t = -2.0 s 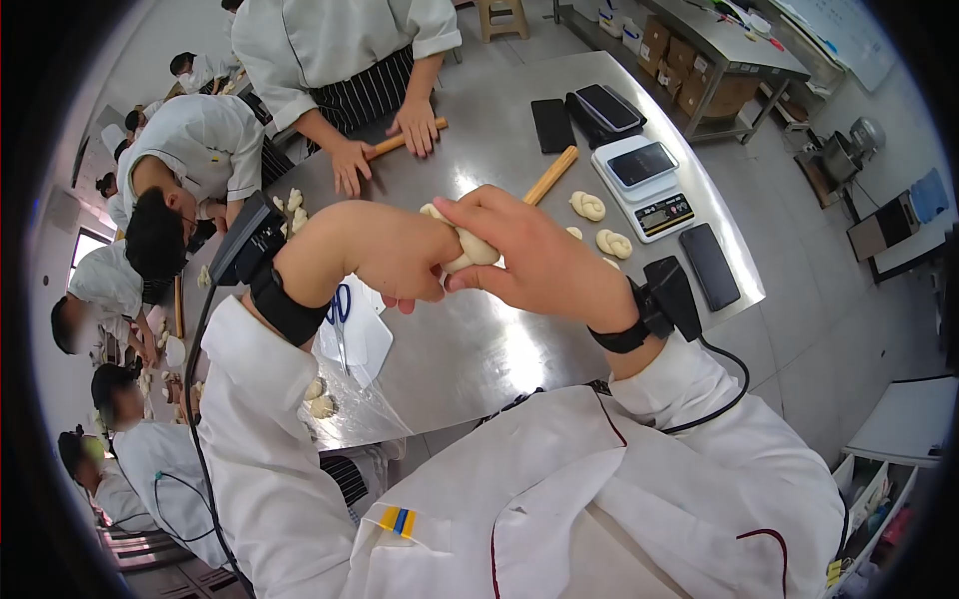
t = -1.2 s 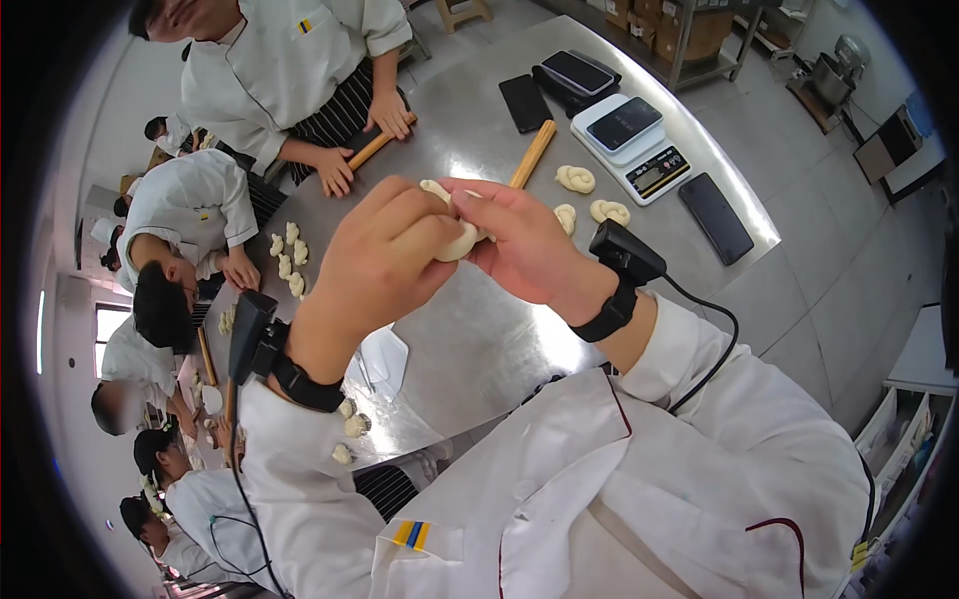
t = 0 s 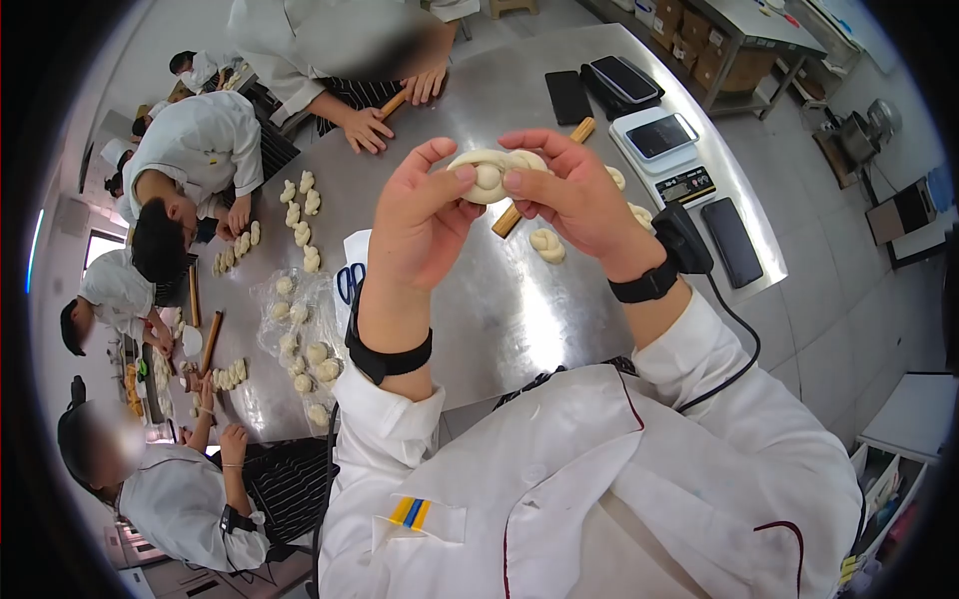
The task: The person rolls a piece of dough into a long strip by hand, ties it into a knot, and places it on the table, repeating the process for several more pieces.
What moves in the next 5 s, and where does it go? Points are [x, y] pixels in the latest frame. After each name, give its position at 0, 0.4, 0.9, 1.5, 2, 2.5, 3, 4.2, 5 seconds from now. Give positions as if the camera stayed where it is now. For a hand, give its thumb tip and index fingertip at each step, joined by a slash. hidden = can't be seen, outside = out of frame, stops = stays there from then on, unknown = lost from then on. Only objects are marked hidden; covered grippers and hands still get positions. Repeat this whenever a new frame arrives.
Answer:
knotted dough piece: [491, 174] [491, 188] [499, 205] [511, 210] [509, 212] [462, 233] [476, 238] [488, 265] hidden
left hand: [455, 167]/[466, 151] [446, 174]/[455, 162] [468, 182]/[468, 178] [467, 184]/[471, 184] [469, 237]/[454, 200] [430, 228]/[435, 217] [435, 221]/[454, 220] [465, 254]/[475, 254] [352, 390]/[348, 391]
right hand: [506, 180]/[494, 149] [499, 179]/[486, 158] [492, 182]/[480, 183] [487, 197]/[480, 191] [496, 192]/[479, 200] [482, 246]/[465, 214] [481, 245]/[468, 221] [488, 272]/[489, 256] [483, 221]/[479, 207]

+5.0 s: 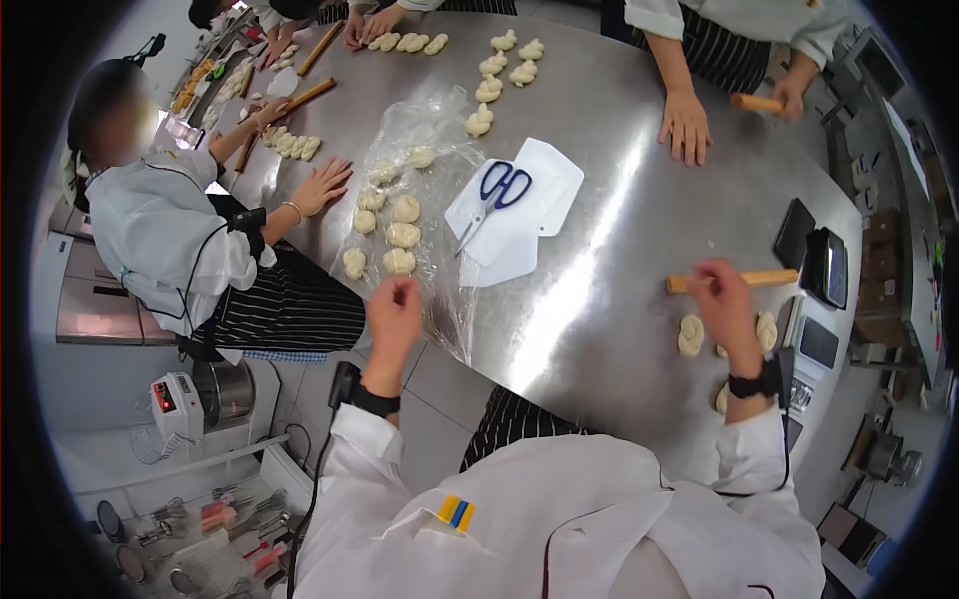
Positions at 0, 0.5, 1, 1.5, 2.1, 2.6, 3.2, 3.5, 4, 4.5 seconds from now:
pale dough piece: hidden hidden hidden hidden hidden hidden [581, 359] [592, 371] [606, 388] [646, 323]
clear plastic wrap: [412, 217] [420, 229] [415, 236] stops
left hand: [423, 284]/[417, 279] [454, 239]/[453, 238] [388, 145]/[381, 124] [588, 355]/[591, 331] [513, 349]/[519, 343] [490, 348]/[498, 343] [572, 365]/[577, 336] [597, 374]/[604, 352] [621, 391]/[626, 349] [646, 350]/[656, 299]
right hand: [690, 280]/[696, 265] [386, 117]/[384, 100] [551, 350]/[555, 329] [579, 359]/[579, 337] [557, 359]/[563, 357] [555, 350]/[569, 321] [608, 331]/[629, 293] [633, 386]/[641, 370] [667, 436]/[673, 433] [669, 430]/[674, 427]

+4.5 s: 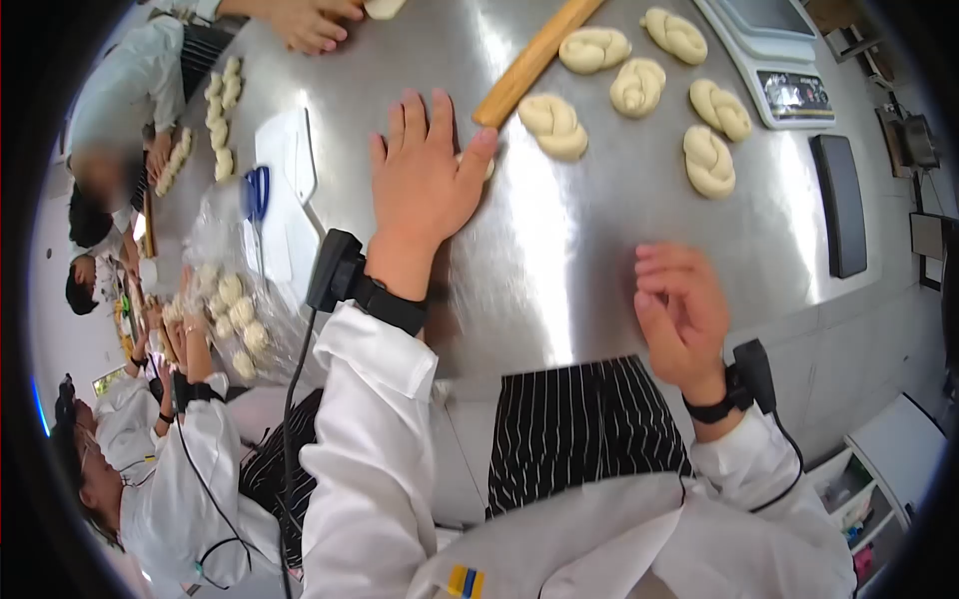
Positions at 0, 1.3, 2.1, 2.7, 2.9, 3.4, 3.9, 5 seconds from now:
pale dough piece: [477, 165] hidden hidden [484, 299] [476, 258] [485, 300] [488, 301] [478, 306]
left hand: [512, 196]/[461, 127] [490, 238]/[465, 179] [459, 246]/[426, 201] [481, 309]/[448, 261] [460, 261]/[420, 219] [470, 353]/[429, 301] [478, 309]/[453, 254] [414, 343]/[391, 322]
right hand: [641, 285]/[641, 276] [466, 264]/[462, 214] [449, 259]/[448, 198] [505, 297]/[492, 241] [491, 252]/[479, 198] [569, 329]/[543, 268] [489, 309]/[483, 243] [540, 271]/[545, 235]

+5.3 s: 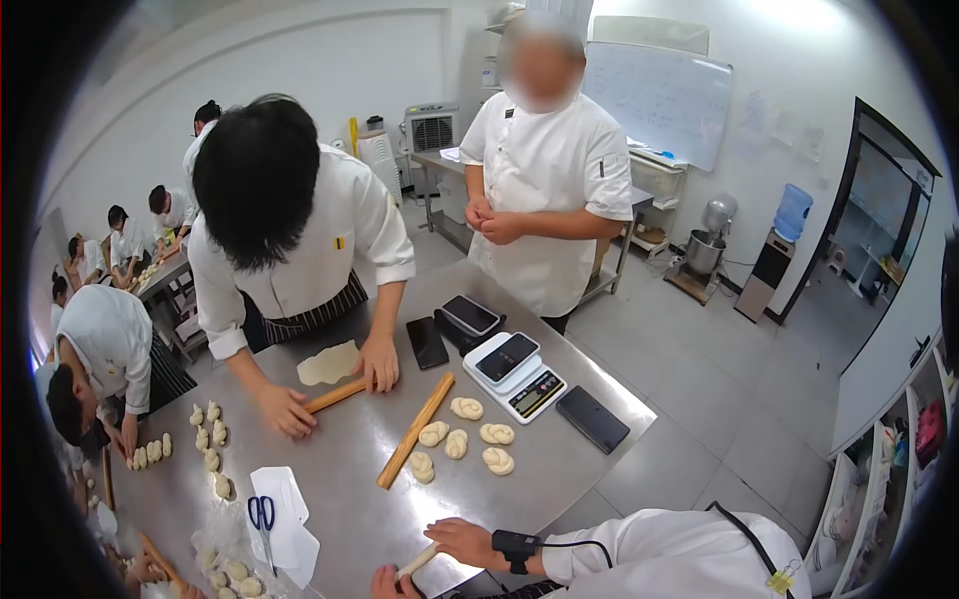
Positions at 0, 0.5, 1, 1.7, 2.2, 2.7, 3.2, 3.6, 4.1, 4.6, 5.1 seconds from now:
pale dough piece: [420, 560] [416, 553] [428, 556] [429, 546] [430, 548] [435, 557] [457, 556] [336, 525] [511, 585] [490, 496] [480, 575]
left hand: [403, 577]/[393, 569] [390, 578]/[386, 566] [423, 558]/[396, 541] [412, 555]/[376, 539] [461, 567]/[420, 534] [445, 577]/[421, 548] [434, 577]/[451, 573] [449, 519]/[433, 507] [500, 584]/outside [440, 548]/[463, 550] [503, 579]/[503, 573]
right hand: [437, 547]/[427, 532] [455, 530]/[444, 528] [438, 553]/[425, 536] [450, 541]/[441, 521] [442, 565]/[424, 533] [466, 570]/[438, 546] [465, 536]/[466, 531] outside [529, 584]/[497, 562] [527, 465]/[504, 527] [471, 578]/[445, 567]

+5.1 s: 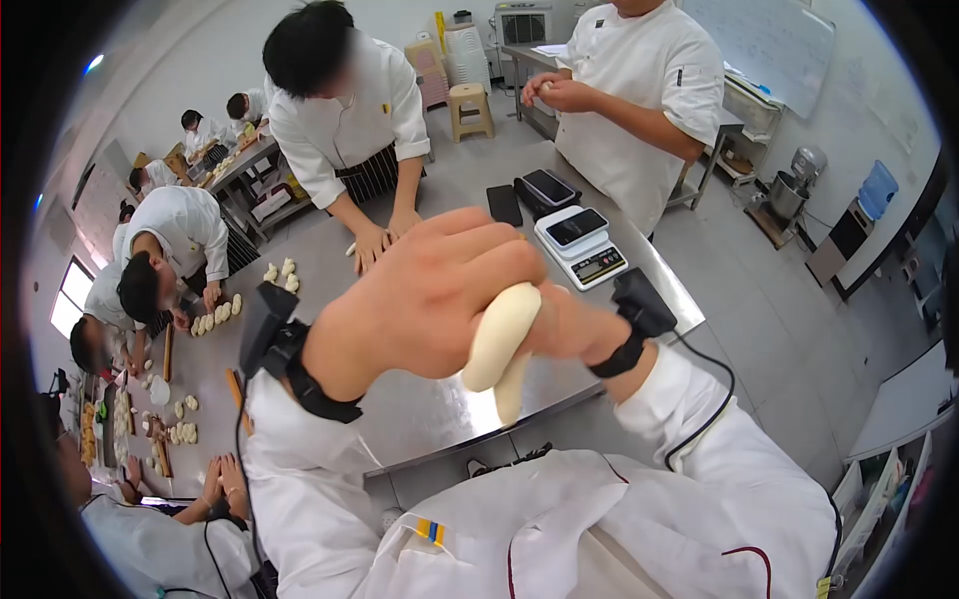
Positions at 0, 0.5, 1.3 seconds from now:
pale dough piece: [502, 341] [516, 318] [528, 305]
left hand: [521, 338]/[521, 317] [475, 356]/[480, 353] [527, 336]/[530, 326]
right hand: [494, 356]/[474, 343] [537, 311]/[524, 285] [541, 292]/[525, 281]

